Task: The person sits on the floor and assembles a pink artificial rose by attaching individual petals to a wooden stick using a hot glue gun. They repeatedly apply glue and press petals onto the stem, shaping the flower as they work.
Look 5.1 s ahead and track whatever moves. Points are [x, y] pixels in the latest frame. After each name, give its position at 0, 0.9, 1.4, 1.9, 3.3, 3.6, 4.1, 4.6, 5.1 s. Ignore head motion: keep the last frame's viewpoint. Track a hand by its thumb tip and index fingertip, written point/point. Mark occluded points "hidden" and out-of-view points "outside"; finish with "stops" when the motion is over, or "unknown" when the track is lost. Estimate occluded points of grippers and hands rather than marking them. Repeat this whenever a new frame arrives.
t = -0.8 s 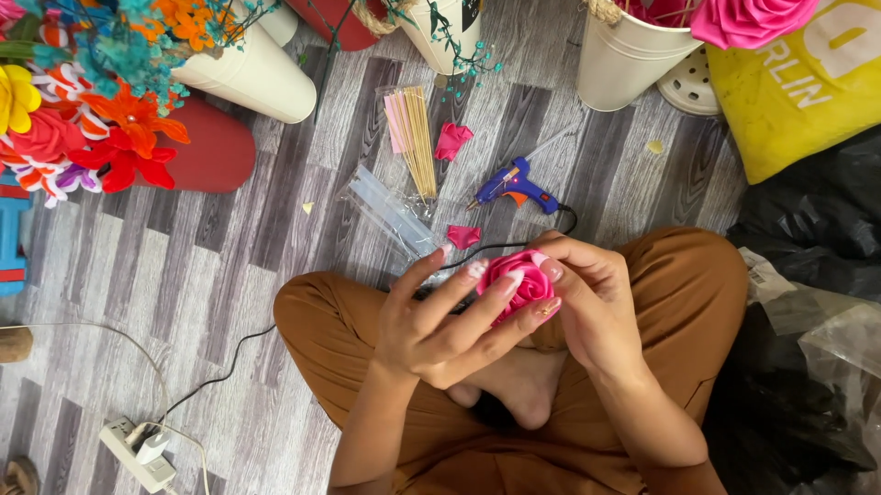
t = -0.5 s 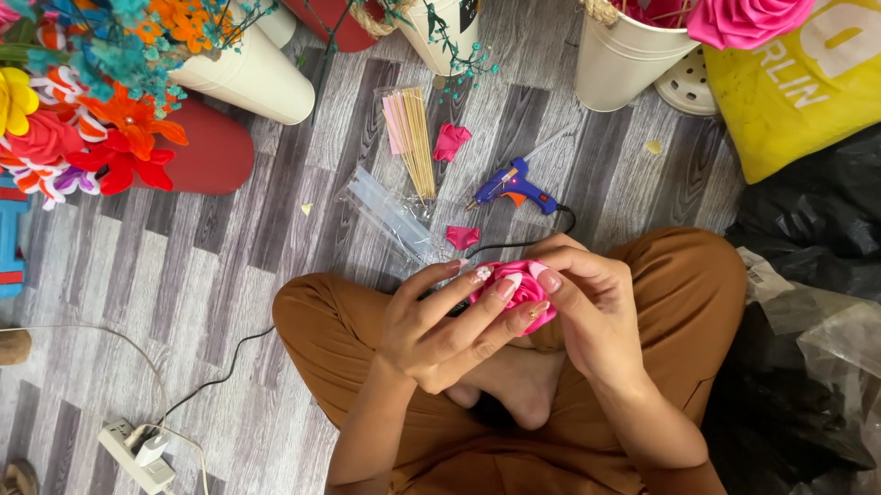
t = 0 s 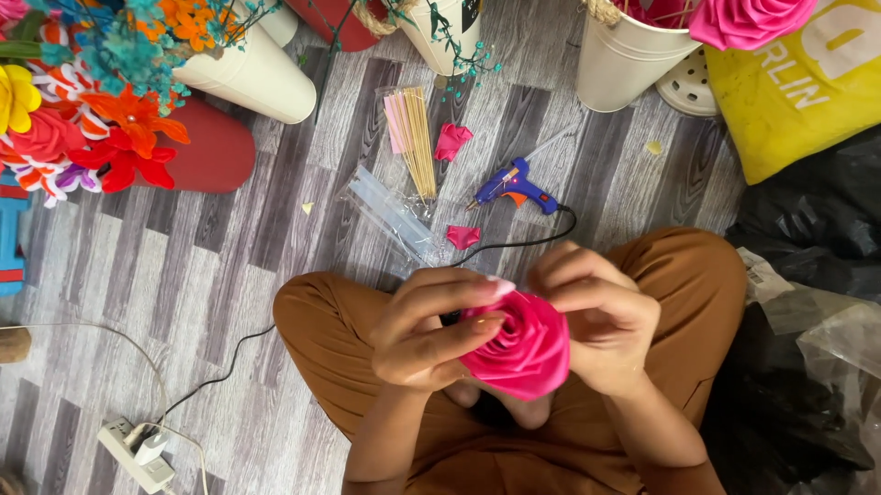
pink rose on a wooden stick: [515, 344] [517, 308] [512, 219] [480, 223] [417, 187] [400, 178] [383, 175] [389, 177] [403, 181]
pink satin petal: [463, 237] [463, 237] [463, 237] hidden [459, 212] [450, 195] [446, 168] [449, 172] [449, 174]
blue hot glue gun: [515, 186] [515, 186] [515, 186] [515, 186] [515, 186] [514, 185] [512, 186] [535, 163] [553, 154]
left hand: [488, 381]/[497, 324] [516, 330]/[532, 263] [523, 238]/[533, 209] [501, 232]/[510, 215] [441, 198]/[452, 221] [436, 199]/[439, 208] [431, 182]/[436, 194] [429, 185]/[436, 200] [434, 189]/[437, 204]
right hand: [526, 337]/[533, 313] [526, 318]/[538, 290] [519, 236]/[519, 214] [583, 183]/[578, 179] [477, 228]/[468, 229] [499, 187]/[516, 166] [518, 214]/[543, 190] [534, 198]/[554, 175] [541, 176]/[566, 169]

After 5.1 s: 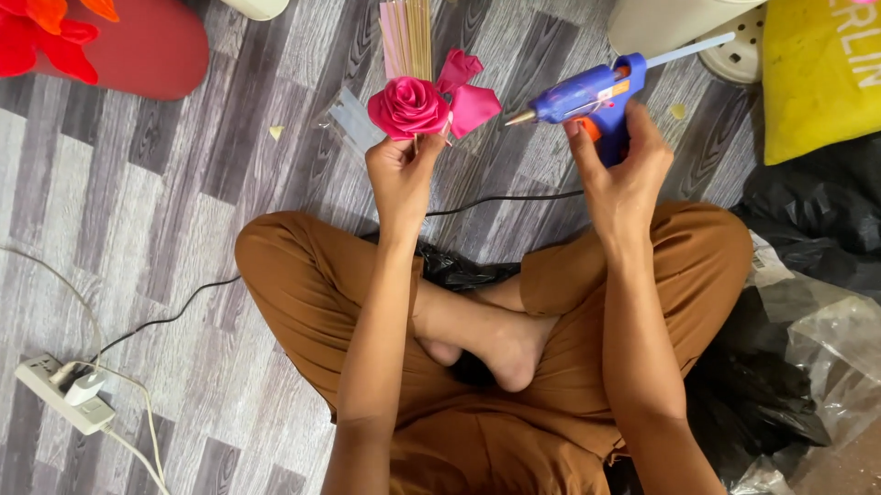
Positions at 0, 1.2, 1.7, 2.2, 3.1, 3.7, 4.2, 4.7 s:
pink rose on a wooden stick: [409, 109] [426, 104] [418, 108] [413, 108] [434, 110] [500, 128] [499, 129] [526, 180]
pink satin petal: [474, 109] [488, 109] [479, 115] [477, 114] [524, 124] [587, 170] [642, 134] [590, 262]
blue hot glue gun: [593, 100] [575, 105] [579, 103] [581, 100] [555, 117] stops
left hand: [446, 125]/[447, 144] [460, 126]/[456, 152] [459, 129]/[455, 155] [455, 128]/[444, 164] [486, 132]/[488, 156] [539, 177]/[548, 184] [518, 173]/[553, 158] [563, 257]/[568, 246]
right hand: [572, 125]/[600, 121] [561, 127]/[588, 126] [564, 123]/[591, 119] [568, 123]/[595, 111] [539, 137]/[558, 109] [575, 178]/[549, 149] [634, 136]/[643, 132] [617, 264]/[621, 259]

